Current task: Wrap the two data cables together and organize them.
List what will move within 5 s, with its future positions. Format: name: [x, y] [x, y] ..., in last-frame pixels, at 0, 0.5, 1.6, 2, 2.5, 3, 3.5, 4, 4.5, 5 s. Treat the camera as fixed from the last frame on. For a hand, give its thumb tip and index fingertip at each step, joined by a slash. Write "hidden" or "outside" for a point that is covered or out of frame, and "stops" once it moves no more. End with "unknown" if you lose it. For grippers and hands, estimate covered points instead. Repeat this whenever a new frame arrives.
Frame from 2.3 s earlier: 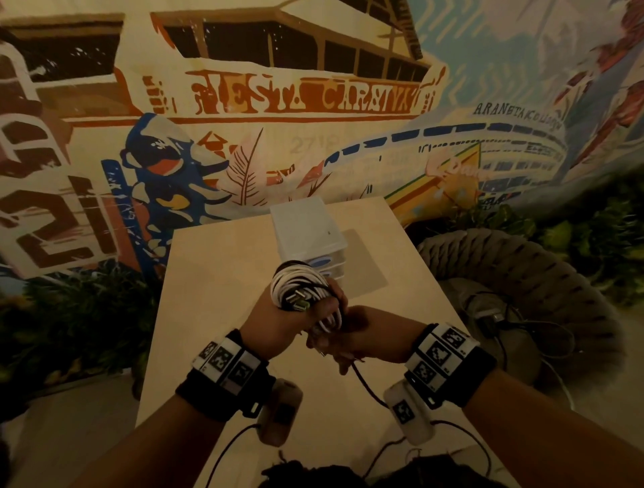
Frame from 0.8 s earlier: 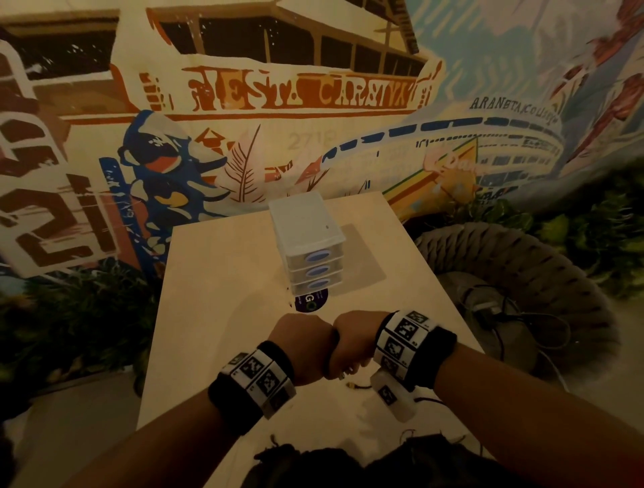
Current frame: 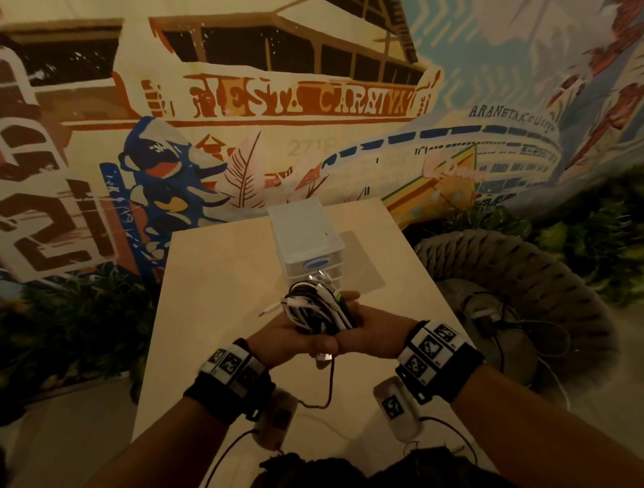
coiled black and white data cables: [317, 309] [301, 287] [342, 342] [334, 320] [319, 307] [300, 293] [330, 329] [322, 320] [327, 342] [294, 317]
left hand: [347, 337]/[349, 295] [340, 302]/[340, 297] [333, 343]/[317, 346] [336, 344]/[331, 270] [353, 314]/[360, 288] [325, 303]/[318, 302] [328, 337]/[327, 335] [327, 331]/[329, 330] [343, 302]/[359, 316] [313, 309]/[319, 310]
right hand: [321, 347]/[303, 333] [313, 340]/[322, 352] [329, 361]/[339, 359] [344, 345]/[349, 348] [322, 329]/[304, 318] [337, 330]/[334, 346] [348, 324]/[333, 331] [341, 308]/[335, 304] [334, 297]/[331, 303] [320, 359]/[319, 353]

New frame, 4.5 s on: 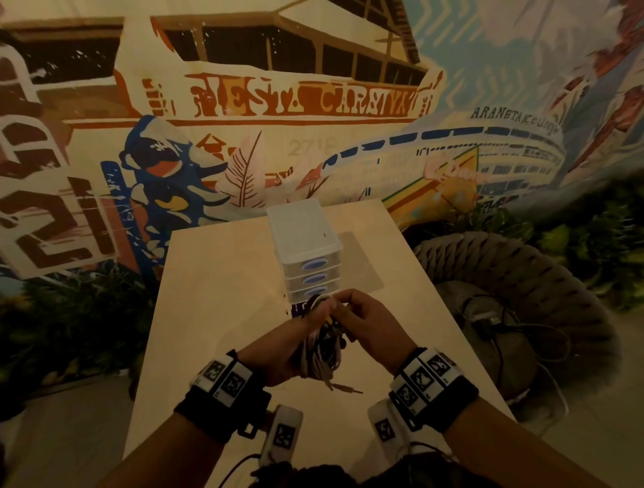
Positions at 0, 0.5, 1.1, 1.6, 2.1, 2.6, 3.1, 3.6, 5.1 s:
coiled black and white data cables: [321, 344] [290, 319] [280, 323] [282, 289] [300, 247] [298, 249] [298, 246] [333, 312] [328, 314]
clear plastic drawer with blue handle: [314, 291] [314, 291] [314, 291] [314, 291] [314, 291] [316, 284] [322, 306] [330, 319] [328, 318]
left hand: [337, 304]/[354, 319] [307, 311]/[314, 312] [295, 330]/[305, 318] [287, 302]/[290, 289] [301, 252]/[299, 233] [301, 249]/[297, 233] [301, 248]/[296, 233] [338, 313]/[333, 297] [340, 309]/[330, 289]
right hand: [328, 299]/[327, 305] [314, 361]/[314, 355] [299, 333]/[296, 326] [319, 328]/[317, 321] [331, 299]/[321, 301] [322, 289]/[318, 285] [336, 323]/[326, 317] [338, 333]/[329, 330] [338, 337]/[330, 340]

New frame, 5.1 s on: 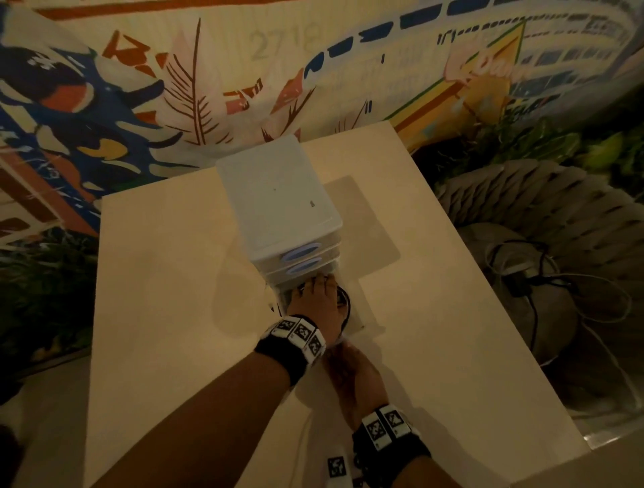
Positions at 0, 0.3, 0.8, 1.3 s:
coiled black and white data cables: [327, 303] [327, 306] [311, 294] hidden
clear plastic drawer with blue handle: [328, 318] [326, 321] [312, 303] [302, 269]
left hand: [343, 302]/[328, 272] [335, 294]/[327, 297] [268, 223]/[248, 194] [269, 223]/[248, 194]
right hand: [343, 344]/[333, 343] [345, 344]/[333, 340] [335, 325]/[323, 322] [312, 273]/[305, 267]

